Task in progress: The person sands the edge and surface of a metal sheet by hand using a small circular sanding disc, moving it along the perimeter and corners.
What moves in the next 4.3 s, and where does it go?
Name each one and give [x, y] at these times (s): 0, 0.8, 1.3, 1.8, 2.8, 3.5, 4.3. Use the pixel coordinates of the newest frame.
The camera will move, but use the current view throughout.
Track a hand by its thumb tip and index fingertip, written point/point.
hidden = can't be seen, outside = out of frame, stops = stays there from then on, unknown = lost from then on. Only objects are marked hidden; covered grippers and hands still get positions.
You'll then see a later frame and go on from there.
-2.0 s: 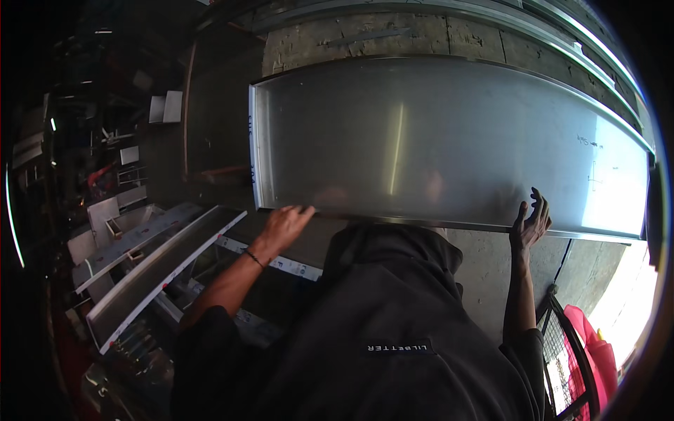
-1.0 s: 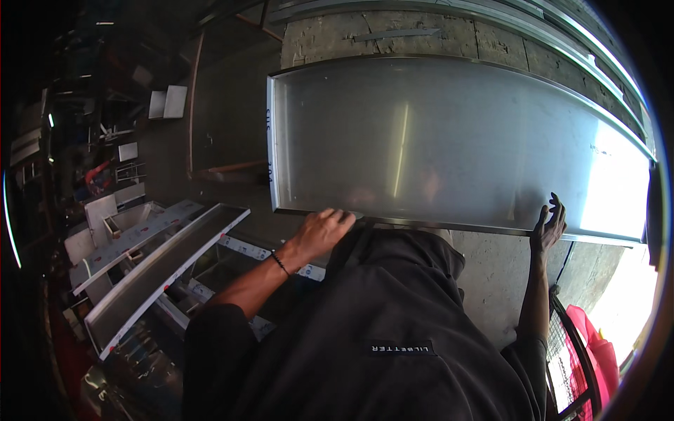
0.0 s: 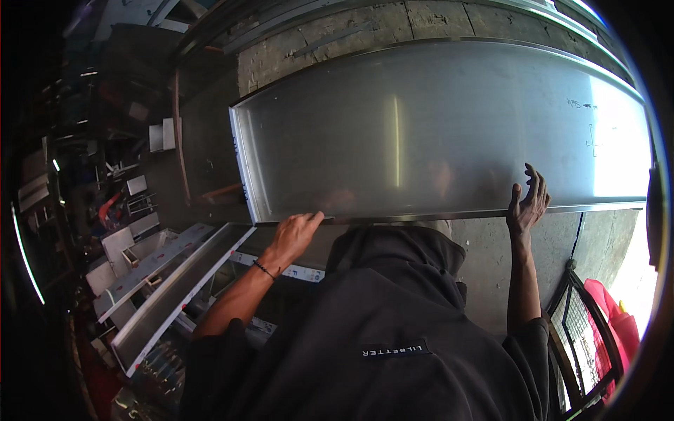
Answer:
reddish-brown round sanding disc: [321, 219] [366, 216] [372, 217] [413, 216] [475, 211] [324, 193] [315, 194]
left hand: [320, 225]/[326, 215] [358, 220]/[362, 212] [367, 222]/[371, 216] [405, 219]/[409, 214] [464, 215]/[467, 215] [309, 187]/[315, 189] [305, 183]/[307, 189]
right hand: [515, 181]/[529, 164] [509, 178]/[524, 164] [508, 181]/[523, 165] [508, 181]/[523, 166] [510, 178]/[523, 164] [404, 228]/[408, 213] [402, 222]/[403, 209]

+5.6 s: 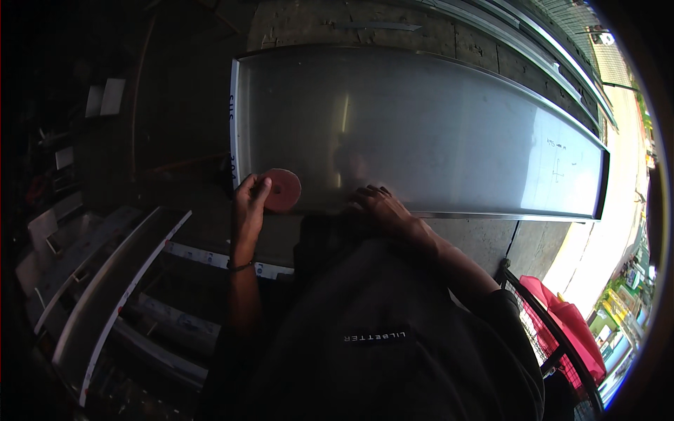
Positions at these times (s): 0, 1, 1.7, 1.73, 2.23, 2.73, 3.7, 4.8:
reddish-brown round sanding disc: [279, 191] [216, 205] [218, 213] [218, 213] [220, 211] [222, 210] [225, 205] [233, 195]
left hand: [268, 176]/[270, 186] [199, 200]/[206, 195] [202, 208]/[209, 204] [202, 209]/[209, 204] [204, 207]/[212, 203] [207, 205]/[214, 202] [210, 198]/[218, 196] [219, 186]/[226, 185]
right hand: [351, 206]/[351, 198] [269, 220]/[267, 205] [268, 208]/[259, 207] [267, 207]/[259, 207] [270, 209]/[257, 208] [261, 211]/[266, 208] [287, 204]/[285, 202] [315, 207]/[311, 202]

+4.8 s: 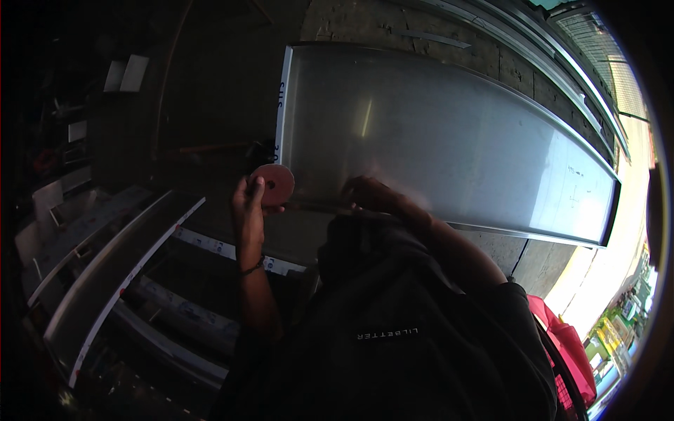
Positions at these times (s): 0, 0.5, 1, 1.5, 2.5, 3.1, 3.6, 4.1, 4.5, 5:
reddish-brown round sanding disc: [272, 185] [288, 181] [290, 178] [293, 179] [304, 177] [304, 176] [301, 172] [294, 169] stops
left hand: [259, 174]/[264, 174] [276, 169]/[281, 171] [279, 166]/[283, 167] [281, 166]/[286, 168] [294, 164]/[296, 167] [293, 161]/[295, 167] [294, 158]/[295, 159] [286, 156]/[286, 157] [288, 154]/[287, 154] [290, 152]/[288, 152]
right hand: [350, 207]/[345, 201] [360, 204]/[355, 197] [372, 202]/[366, 201] [379, 201]/[373, 203] [410, 219]/[397, 208] [429, 222]/[414, 214] [471, 229]/[456, 219] [492, 232]/[480, 223] [504, 235]/[495, 229] [508, 230]/[505, 229]

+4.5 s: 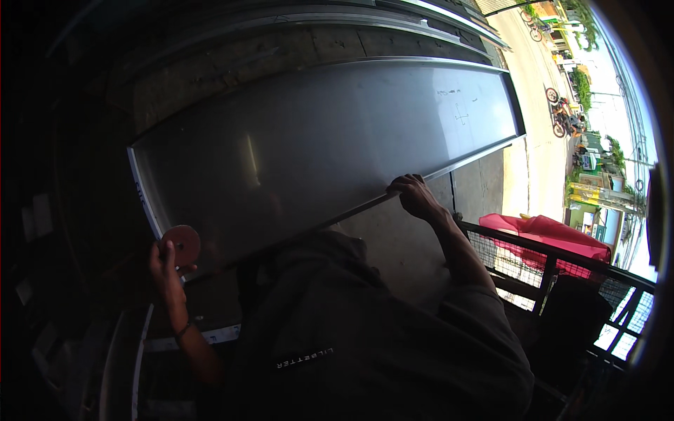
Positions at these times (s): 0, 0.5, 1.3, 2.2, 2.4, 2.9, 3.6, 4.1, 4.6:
reddish-brown round sanding disc: [180, 246] [180, 246] [202, 231] [369, 184] [380, 185] [374, 188] [402, 177] [379, 186] [377, 186]
left hand: [167, 240]/[170, 238] [166, 238]/[170, 236] [190, 219]/[193, 218] [375, 177]/[370, 176] [384, 178]/[381, 175] [384, 181]/[379, 181] [410, 172]/[403, 172] [390, 181]/[384, 181] [386, 178]/[379, 180]
right hand: [403, 191]/[391, 191] [407, 183]/[403, 185] [409, 182]/[403, 184] [395, 187]/[387, 186] [420, 181]/[415, 172] [474, 162]/[479, 166] [469, 159]/[465, 168] stops

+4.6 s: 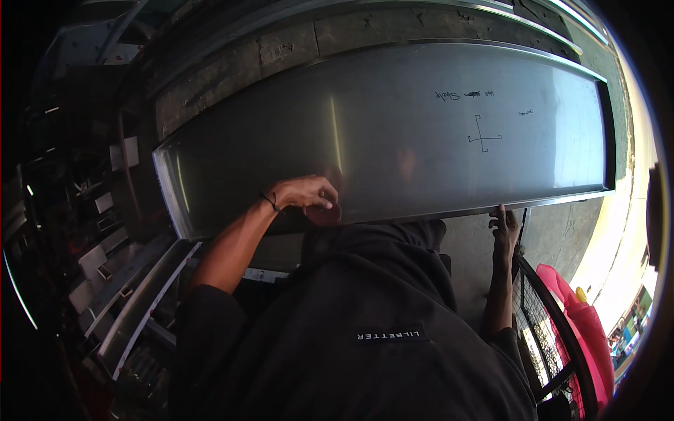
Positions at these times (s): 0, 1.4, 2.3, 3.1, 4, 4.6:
reddish-brown round sanding disc: [322, 212] [354, 210] [334, 213] hidden hidden [342, 215]
left hand: [334, 206]/[335, 203] [365, 207]/[367, 204] [347, 209]/[349, 209] [399, 209]/[403, 211] [375, 217]/[382, 218] [344, 213]/[346, 214]

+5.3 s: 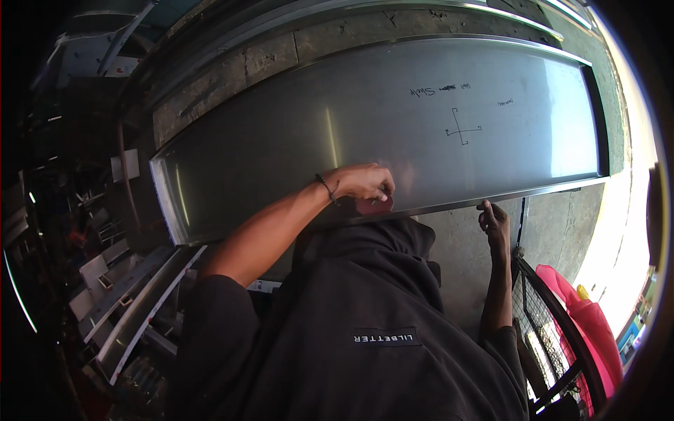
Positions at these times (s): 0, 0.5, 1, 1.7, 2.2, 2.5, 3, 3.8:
reddish-brown round sanding disc: [374, 202] [279, 210] [264, 224] [261, 224] [262, 224] [264, 222] [264, 220] [318, 201]
left hand: [384, 200]/[387, 196] [280, 208]/[279, 205] [260, 217]/[262, 219] [253, 218]/[256, 218] [255, 217]/[257, 217] [257, 215]/[258, 216] [256, 214]/[259, 215] [317, 193]/[317, 191]
right hand: [485, 199]/[478, 210] [478, 193]/[485, 204] [329, 224]/[328, 220] [339, 213]/[335, 215] [341, 211]/[336, 210] [343, 208]/[337, 206] [350, 204]/[344, 202] [375, 211]/[374, 208]

